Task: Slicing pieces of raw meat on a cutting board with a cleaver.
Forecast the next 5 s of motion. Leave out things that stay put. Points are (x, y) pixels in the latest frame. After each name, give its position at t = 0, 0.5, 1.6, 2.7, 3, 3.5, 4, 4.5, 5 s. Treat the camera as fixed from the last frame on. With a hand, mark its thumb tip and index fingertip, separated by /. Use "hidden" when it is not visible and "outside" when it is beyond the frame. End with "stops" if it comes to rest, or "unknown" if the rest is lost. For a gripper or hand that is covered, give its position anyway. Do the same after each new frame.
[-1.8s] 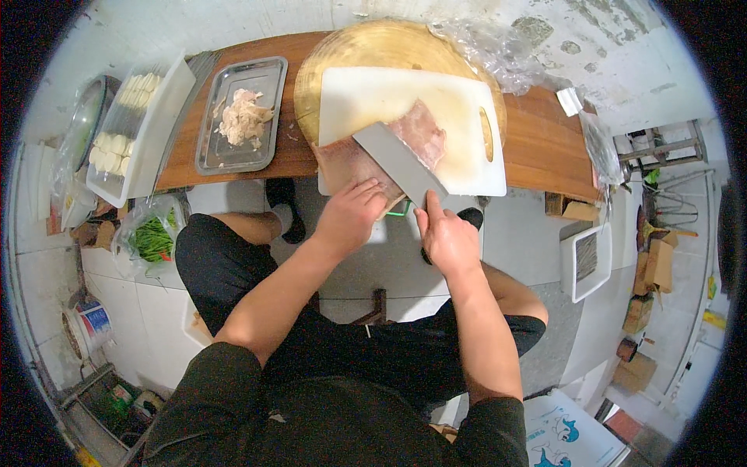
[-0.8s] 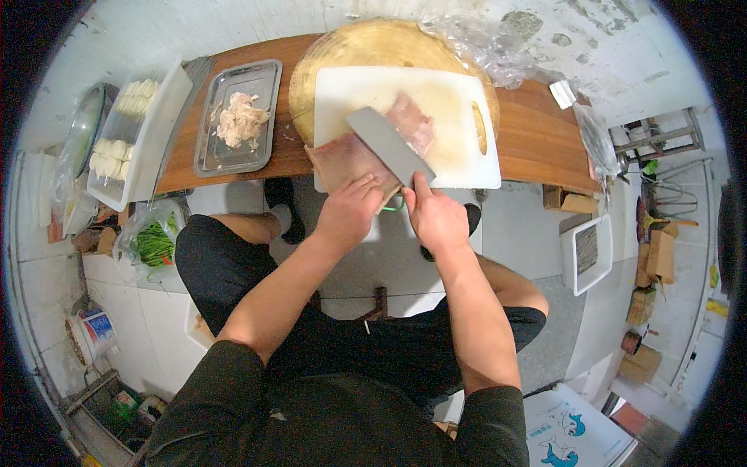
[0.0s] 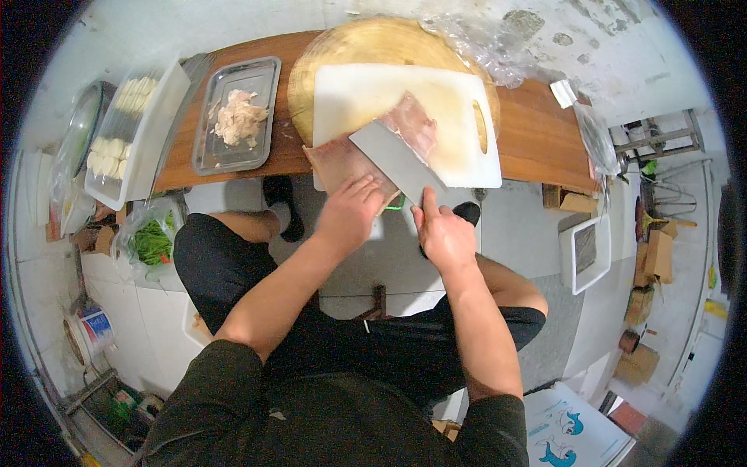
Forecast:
steel cleaver: (397, 161) (395, 154) (394, 131) (405, 144) (400, 151) (404, 151) (401, 163) (416, 131) (396, 168)
left hand: (376, 205)/(380, 193) (377, 202)/(376, 196) (373, 205)/(380, 189) (371, 205)/(372, 197) (371, 205)/(376, 193) (370, 210)/(371, 199) (367, 213)/(374, 200) (364, 215)/(369, 205) (371, 213)/(373, 202)
right hand: (418, 211)/(431, 190) (412, 202)/(427, 183) (410, 175)/(423, 159) (421, 191)/(435, 173) (420, 200)/(434, 181) (423, 199)/(436, 183) (424, 213)/(437, 195) (432, 174)/(443, 163) (428, 218)/(436, 197)

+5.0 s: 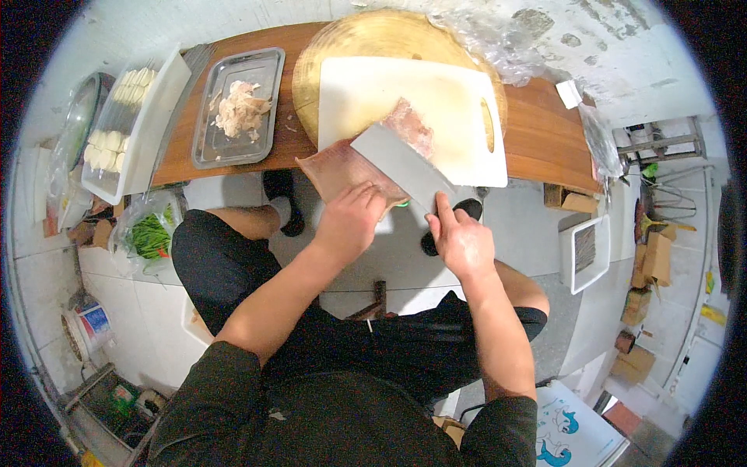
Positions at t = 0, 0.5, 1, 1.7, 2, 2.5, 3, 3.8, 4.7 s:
steel cleaver: (403, 165) (411, 155) (414, 148) (415, 121) (418, 111) (418, 136) (465, 124) (487, 132) (499, 126)
flat pink slab of pork skin: (360, 163) (366, 161) (363, 160) (363, 159) (362, 163) (361, 162) (377, 145) (54, 239) (223, 317)
left hand: (376, 210)/(379, 199) (372, 211)/(373, 203) (369, 211)/(370, 205) (364, 208)/(367, 202) (360, 202)/(366, 192) (358, 201)/(365, 193) (343, 169)/(352, 154) (85, 164)/(87, 156) (234, 336)/(238, 341)
right hand: (434, 217)/(442, 195) (432, 207)/(444, 189) (436, 199)/(448, 183) (432, 163)/(444, 157) (436, 152)/(445, 152) (445, 178)/(452, 176) (486, 154)/(475, 169) (508, 163)/(507, 170) (509, 159)/(516, 164)

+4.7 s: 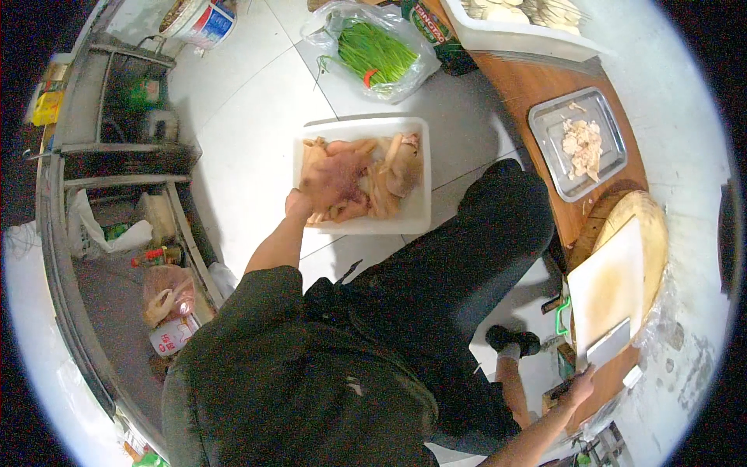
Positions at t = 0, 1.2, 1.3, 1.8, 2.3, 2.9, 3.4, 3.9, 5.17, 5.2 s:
steel cleaver: (608, 344) (618, 333) (619, 333) (612, 318) (618, 337) (616, 334) (615, 302) (617, 243) (593, 133) (593, 133)
flat pink slab of pork skin: (334, 176) hidden hidden hidden hidden hidden hidden (363, 162) stops
left hand: (309, 189)/(303, 195) (596, 286)/(599, 276) (596, 292)/(600, 283) (598, 311)/(607, 309) (595, 294)/(600, 287) (645, 259)/(645, 247) (658, 221)/(653, 211) (648, 152)/(642, 150) (615, 94)/(614, 103) (616, 95)/(614, 104)
right hand: (590, 364)/(585, 368) (601, 355)/(596, 357) (601, 355)/(597, 356) (591, 358)/(597, 357) (601, 356)/(599, 357) (600, 357)/(594, 360) (598, 328)/(590, 334) (604, 277)/(596, 281) (587, 175)/(596, 163) (585, 176)/(594, 164)

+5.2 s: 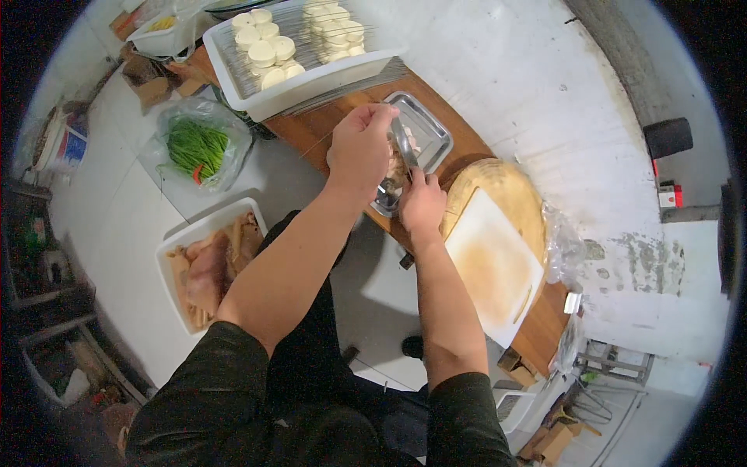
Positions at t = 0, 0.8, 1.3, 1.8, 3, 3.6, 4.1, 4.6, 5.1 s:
steel cleaver: (404, 142) (426, 153) (434, 164) (429, 167) (414, 212) (429, 153) (435, 158) (399, 165) (404, 177)
left hand: (389, 109)/(393, 117) (396, 112)/(401, 119) (394, 110)/(400, 118) (396, 114)/(401, 120) (400, 116)/(403, 119) (366, 98)/(377, 101) (378, 102)/(390, 107) (367, 104)/(378, 106) (366, 104)/(372, 104)
right hand: (410, 185)/(415, 169) (426, 194)/(431, 188) (436, 192)/(429, 193) (430, 195)/(420, 198) (421, 245)/(407, 247) (430, 192)/(436, 187) (430, 186)/(432, 186) (391, 192)/(404, 186) (375, 213)/(391, 207)

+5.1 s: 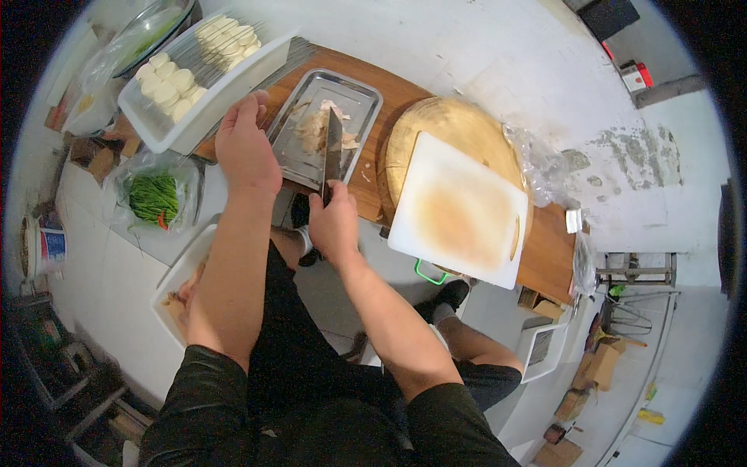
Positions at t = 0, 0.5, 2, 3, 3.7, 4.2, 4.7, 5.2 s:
steel cleaver: (333, 149) (343, 170) (476, 209) (480, 204) (480, 202) (483, 205) (482, 205) (468, 203)
rolled pale piece of pork skin: hidden hidden hidden hidden hidden hidden (217, 287) (166, 275)
left hand: (251, 98)/(259, 95) (260, 93)/(269, 92) (186, 159)/(187, 163) (230, 298)/(233, 304) (239, 282)/(239, 283) (238, 277)/(228, 282) (210, 277)/(218, 281) (159, 282)/(167, 286)
right hand: (316, 196)/(333, 184) (343, 218)/(348, 208) (490, 255)/(494, 240) (490, 253)/(498, 238) (493, 251)/(498, 237) (493, 253)/(498, 239) (490, 255)/(494, 240) (483, 251)/(488, 237)

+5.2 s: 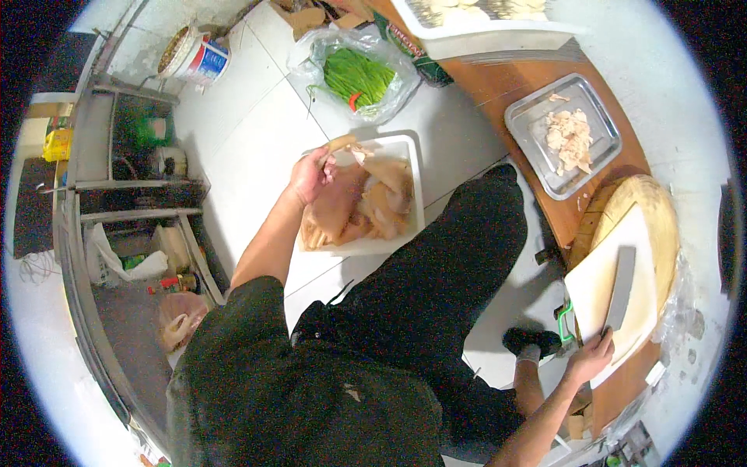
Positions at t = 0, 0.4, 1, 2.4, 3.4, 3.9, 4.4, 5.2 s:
steel cleaver: (621, 288) (622, 291) (623, 346) (625, 353) (622, 339) (631, 342) (623, 320) (628, 301)
rolled pale piece of pork skin: (338, 146) (603, 126) (607, 287) (607, 269) (596, 257) (602, 261) (598, 256) (593, 241)
left hand: (326, 147)/(332, 156) (584, 129)/(562, 141) (578, 286)/(584, 278) (627, 275)/(623, 281) (621, 271)/(626, 260) (628, 268)/(625, 259) (617, 254)/(619, 247) (611, 243)/(607, 234)
right hand: (602, 336)/(612, 328) (602, 341)/(616, 332) (599, 384)/(602, 377) (603, 392)/(605, 383) (605, 375)/(599, 370) (612, 378)/(607, 372) (608, 355)/(599, 355) (613, 332)/(605, 329)

